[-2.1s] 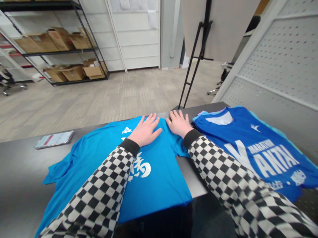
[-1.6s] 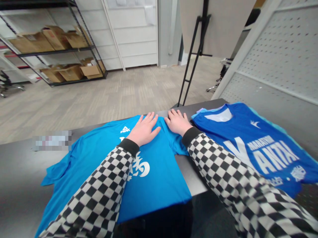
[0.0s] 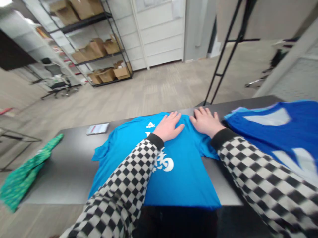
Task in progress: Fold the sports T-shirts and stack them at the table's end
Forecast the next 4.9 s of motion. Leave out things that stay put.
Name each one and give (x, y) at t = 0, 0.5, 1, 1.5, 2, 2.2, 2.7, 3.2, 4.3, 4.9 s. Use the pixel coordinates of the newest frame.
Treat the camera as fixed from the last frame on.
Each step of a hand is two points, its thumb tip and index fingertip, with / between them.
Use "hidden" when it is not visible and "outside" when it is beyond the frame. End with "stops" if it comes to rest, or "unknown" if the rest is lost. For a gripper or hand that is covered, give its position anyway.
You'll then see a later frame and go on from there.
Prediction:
light blue Dalian marathon T-shirt: (161, 161) (154, 159) stops
left hand: (182, 126)/(180, 116) (111, 136)/(111, 139) (94, 144)/(93, 152) (93, 155)/(96, 154) (101, 145)/(105, 140) (111, 142)/(108, 136) (116, 139)/(114, 131) (121, 131)/(120, 126) (134, 119)/(136, 119) (135, 118)/(136, 118)

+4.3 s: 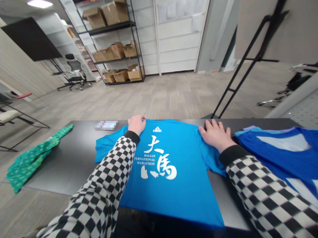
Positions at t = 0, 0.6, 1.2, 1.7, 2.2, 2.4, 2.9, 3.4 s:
light blue Dalian marathon T-shirt: (159, 162) (159, 162) (159, 162) (158, 162) (154, 159) stops
left hand: (144, 120)/(145, 121) (145, 120)/(146, 120) (148, 121)/(147, 120) (148, 121)/(147, 119) (148, 122)/(146, 119) (147, 122)/(146, 120) (149, 121)/(145, 115) outside
right hand: (200, 125)/(206, 121) (200, 126)/(206, 121) (200, 126)/(206, 121) (200, 126)/(206, 121) (203, 124)/(208, 120) (204, 124)/(208, 123) (212, 139)/(204, 128) outside

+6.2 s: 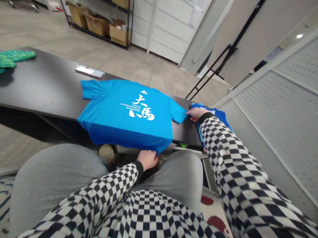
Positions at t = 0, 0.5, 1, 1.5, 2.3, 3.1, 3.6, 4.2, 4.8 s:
light blue Dalian marathon T-shirt: (133, 114) (136, 115) (125, 120) (122, 113) (124, 112) (126, 111) (126, 111) (130, 109) (130, 109)
left hand: (156, 157)/(154, 157) (154, 161)/(153, 164) (136, 162)/(135, 160) (145, 141)/(142, 143) (132, 136)/(130, 140) (134, 150)/(134, 149) (141, 138)/(143, 138) (131, 110)/(132, 103) (125, 105)/(126, 101)

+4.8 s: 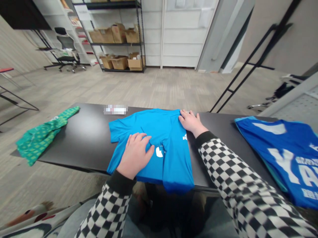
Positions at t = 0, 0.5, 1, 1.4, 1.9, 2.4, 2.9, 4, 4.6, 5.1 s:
light blue Dalian marathon T-shirt: (155, 144) (153, 145) (160, 149) (160, 150) (160, 150) (161, 147) (161, 147) (164, 151) stops
left hand: (150, 144)/(150, 137) (115, 130)/(112, 132) unknown
right hand: (180, 116)/(179, 111) (183, 111)/(186, 106) (191, 111)/(189, 106) (184, 115)/(181, 117) (177, 125)/(180, 126) (178, 123)/(180, 125) stops

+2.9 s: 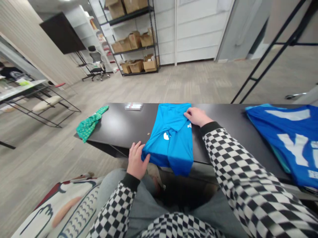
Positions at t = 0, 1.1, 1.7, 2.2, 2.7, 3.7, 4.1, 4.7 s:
light blue Dalian marathon T-shirt: (170, 136) (171, 138) (171, 138) (172, 137) (172, 137) (174, 137) (172, 138) (172, 142)
left hand: (146, 152)/(144, 145) (143, 153)/(145, 153) (154, 157)/(151, 161) (162, 155)/(162, 156) (167, 157)/(167, 161) (158, 165)/(154, 165) (158, 164)/(157, 159) (159, 184)/(161, 173)
right hand: (185, 113)/(187, 115) (185, 114)/(187, 115) (186, 114)/(187, 115) (186, 114)/(187, 115) (187, 113)/(188, 115) (204, 120)/(200, 124) (190, 176)/(192, 169) (178, 189)/(179, 183)

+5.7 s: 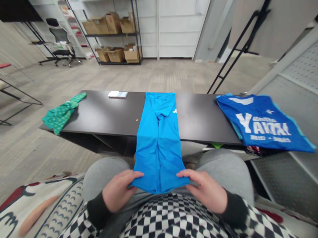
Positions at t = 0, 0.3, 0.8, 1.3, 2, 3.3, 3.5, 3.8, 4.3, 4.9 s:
light blue Dalian marathon T-shirt: (159, 142) (160, 136) (161, 116) (160, 113) (160, 111) (162, 138) (161, 163) (166, 145) (162, 128) (176, 121)
left hand: (136, 185)/(144, 174) (135, 162)/(143, 159) (147, 93)/(153, 95) (148, 91)/(148, 90) (146, 88)/(147, 86) (136, 156)/(142, 156) (135, 155)/(136, 156) (149, 118)/(146, 119) (165, 103)/(162, 103) (192, 101)/(191, 98)
right hand: (186, 185)/(176, 176) (184, 162)/(178, 159) (176, 94)/(170, 98) (171, 93)/(172, 91) (173, 89)/(170, 85) (197, 161)/(186, 155) (207, 166)/(196, 164) (189, 122)/(188, 121) (190, 109)/(191, 108) (207, 106)/(204, 104)

